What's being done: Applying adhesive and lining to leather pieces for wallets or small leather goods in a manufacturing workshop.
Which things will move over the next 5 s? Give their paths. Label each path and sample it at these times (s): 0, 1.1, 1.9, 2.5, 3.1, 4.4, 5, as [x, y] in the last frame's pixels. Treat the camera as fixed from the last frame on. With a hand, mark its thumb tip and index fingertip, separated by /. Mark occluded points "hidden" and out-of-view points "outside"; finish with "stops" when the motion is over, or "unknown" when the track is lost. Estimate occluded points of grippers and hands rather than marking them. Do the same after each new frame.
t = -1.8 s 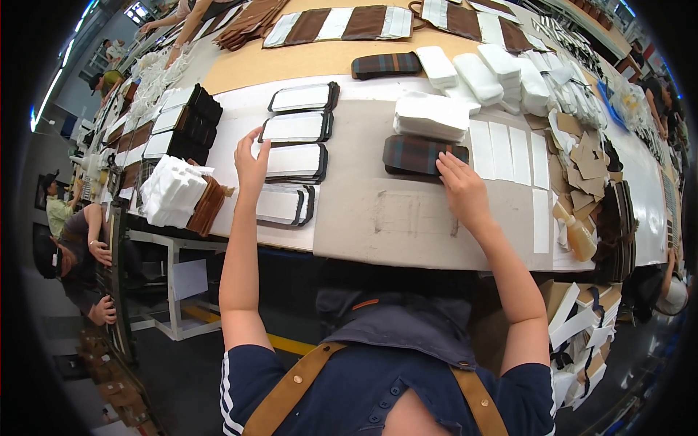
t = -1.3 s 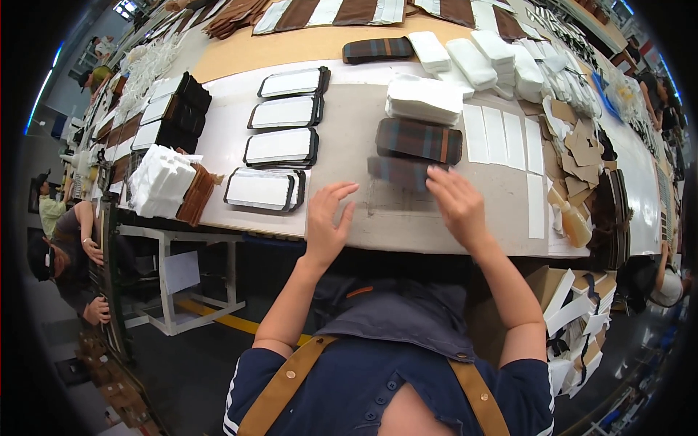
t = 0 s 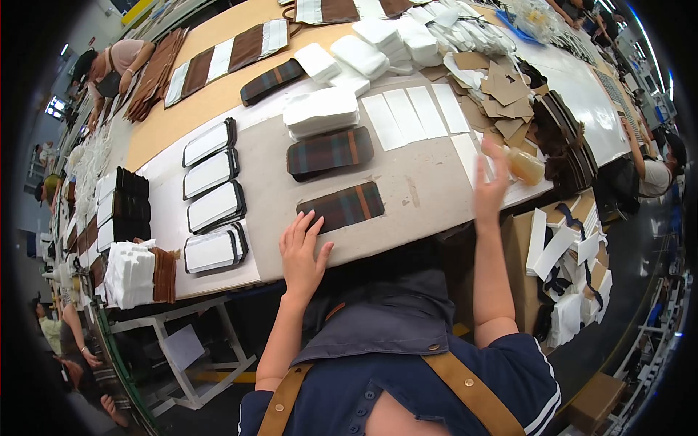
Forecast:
glue squeeze bottle: [525, 166] [527, 165] [433, 192] [429, 196] [403, 207] [343, 167] [359, 185]
left hand: [332, 242]/[321, 219] [371, 223]/[372, 205] [306, 229]/[305, 217] unknown
right hand: [480, 157]/[484, 142] [557, 176]/[538, 158] [435, 201]/[456, 175] [429, 206]/[453, 179] [394, 221]/[423, 186] [352, 169]/[350, 129] [376, 182]/[366, 144]

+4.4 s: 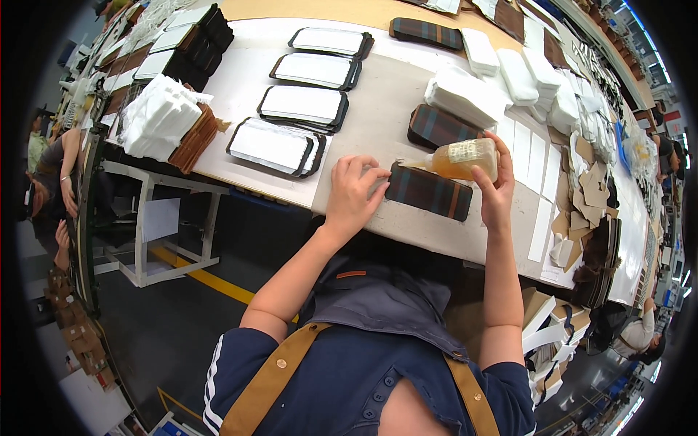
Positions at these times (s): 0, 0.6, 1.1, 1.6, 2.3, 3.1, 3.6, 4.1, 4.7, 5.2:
glue squeeze bottle: [465, 160] [467, 186] [530, 194] [524, 197] [510, 261] [452, 252] [540, 257] [565, 266] stops
thin white lining sheet: [468, 93] [468, 93] [468, 93] [468, 93] [468, 93] [468, 93] [468, 93] [468, 93] [468, 93] [474, 79]
left hand: [384, 186]/[385, 175] [382, 184]/[385, 173] [428, 220]/[434, 203] [430, 219]/[436, 205] [412, 190]/[435, 193] [417, 176]/[435, 192] [400, 149]/[424, 159] [393, 134]/[413, 137] [437, 124]/[452, 108] [448, 116]/[461, 92]
right hand: [472, 169]/[487, 133] [483, 194]/[489, 155] [546, 198]/[554, 176] [534, 199]/[544, 176] [515, 271]/[531, 256] [430, 263]/[477, 247] [553, 278]/[549, 255] [562, 230]/[576, 227] [463, 96]/[468, 100] [476, 88]/[474, 93]

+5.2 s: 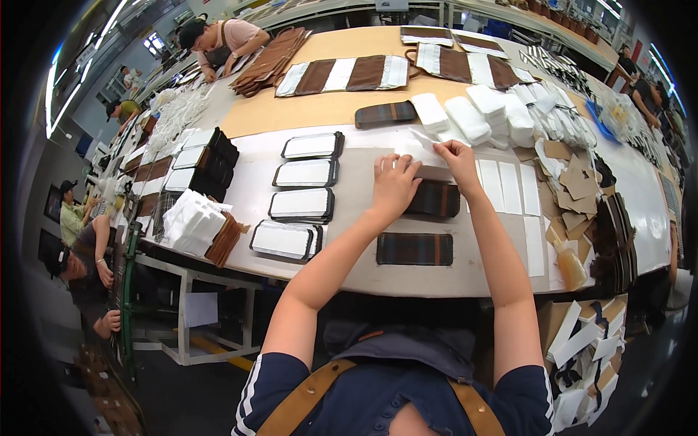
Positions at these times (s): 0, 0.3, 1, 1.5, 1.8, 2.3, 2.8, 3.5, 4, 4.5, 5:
thin white lining sheet: [426, 142] [433, 144] [464, 134] [518, 146] [446, 200] [433, 238] [420, 248] [415, 248] stops
left hand: [417, 181]/[420, 157] [427, 171]/[423, 154] [417, 151]/[415, 140] [430, 175]/[433, 158] [430, 229]/[431, 206] [416, 234]/[430, 228] [395, 248]/[397, 247] [386, 253]/[373, 254] [388, 254]/[375, 255] [389, 253]/[389, 237] [389, 254]/[391, 242]
right hand: [434, 148]/[435, 152] [434, 148]/[437, 152] [470, 138]/[466, 139] [523, 150]/[519, 150] [446, 223]/[446, 217] [471, 235]/[454, 225] [449, 249]/[452, 253] [439, 254]/[452, 254] [440, 253]/[452, 254] [442, 254]/[454, 255] [443, 255]/[445, 242]

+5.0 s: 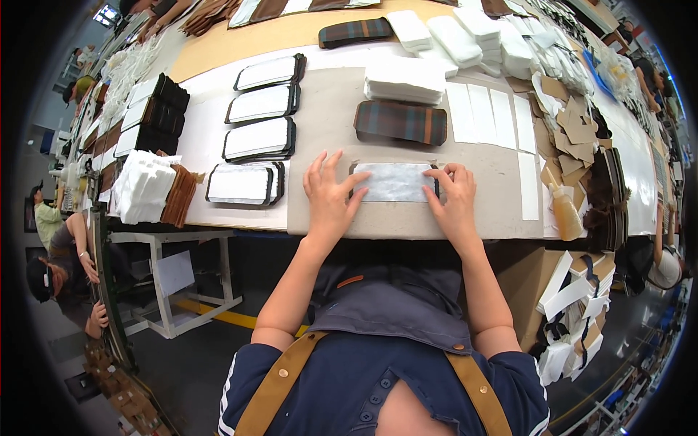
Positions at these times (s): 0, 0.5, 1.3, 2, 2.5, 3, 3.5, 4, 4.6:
stiff white card strip: [529, 186] [529, 186] [529, 186] [529, 186] [519, 213] [373, 190] [322, 155] [314, 158] [395, 161]
right hand: [427, 189]/[430, 175] [428, 188]/[435, 173] [417, 203]/[435, 165] [500, 226]/[529, 199] [528, 241]/[537, 227] [438, 216]/[455, 181] [383, 243]/[397, 181] [354, 229]/[363, 169] [404, 181]/[407, 146]

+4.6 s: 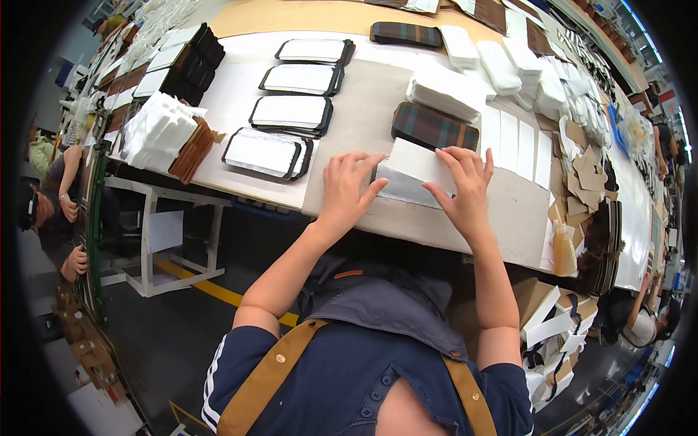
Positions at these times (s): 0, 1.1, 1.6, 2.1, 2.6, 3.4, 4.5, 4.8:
dark plaid piece: [417, 185] [417, 185] [417, 185] [417, 185] [417, 185] [417, 185] [325, 84] [291, 79]
thin white lining sheet: [412, 189] [412, 189] [412, 189] [412, 189] [412, 189] [412, 189] [325, 83] [291, 79]
stiff white card strip: [423, 165] [412, 183] [414, 182] [412, 184] [412, 183] [413, 185] [325, 84] [291, 79]
left hand: [384, 180]/[378, 161] [370, 183]/[371, 166] [372, 184]/[375, 171] [370, 187]/[373, 172] [371, 185]/[374, 170] [398, 218]/[392, 172] [289, 70]/[290, 69] [264, 66]/[258, 63]
right hand: [426, 185]/[438, 153] [416, 201]/[422, 170] [436, 186]/[439, 165] [445, 184]/[441, 178] [443, 191]/[441, 177] [415, 222]/[437, 178] [454, 159]/[456, 145] [454, 152]/[452, 144]

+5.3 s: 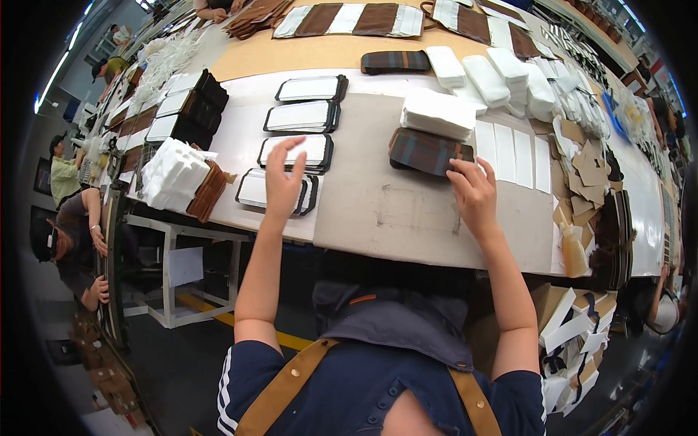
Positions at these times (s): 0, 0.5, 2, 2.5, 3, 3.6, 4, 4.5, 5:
glue squeeze bottle: [574, 253] [574, 253] [541, 234] [504, 235] [499, 238] [469, 235] [435, 229] [446, 182] [440, 180]
dark plaid piece: [431, 153] [419, 211] stops
left hand: [304, 154]/[303, 142] [391, 239]/[393, 210] [384, 226]/[381, 218] unknown
right hand: [457, 177]/[457, 174] [445, 233]/[440, 225] [553, 244]/[562, 230] [503, 241]/[529, 227] [493, 243]/[524, 229] [456, 243]/[493, 225] [418, 241]/[455, 217] [456, 187]/[468, 153] [450, 184]/[459, 149]

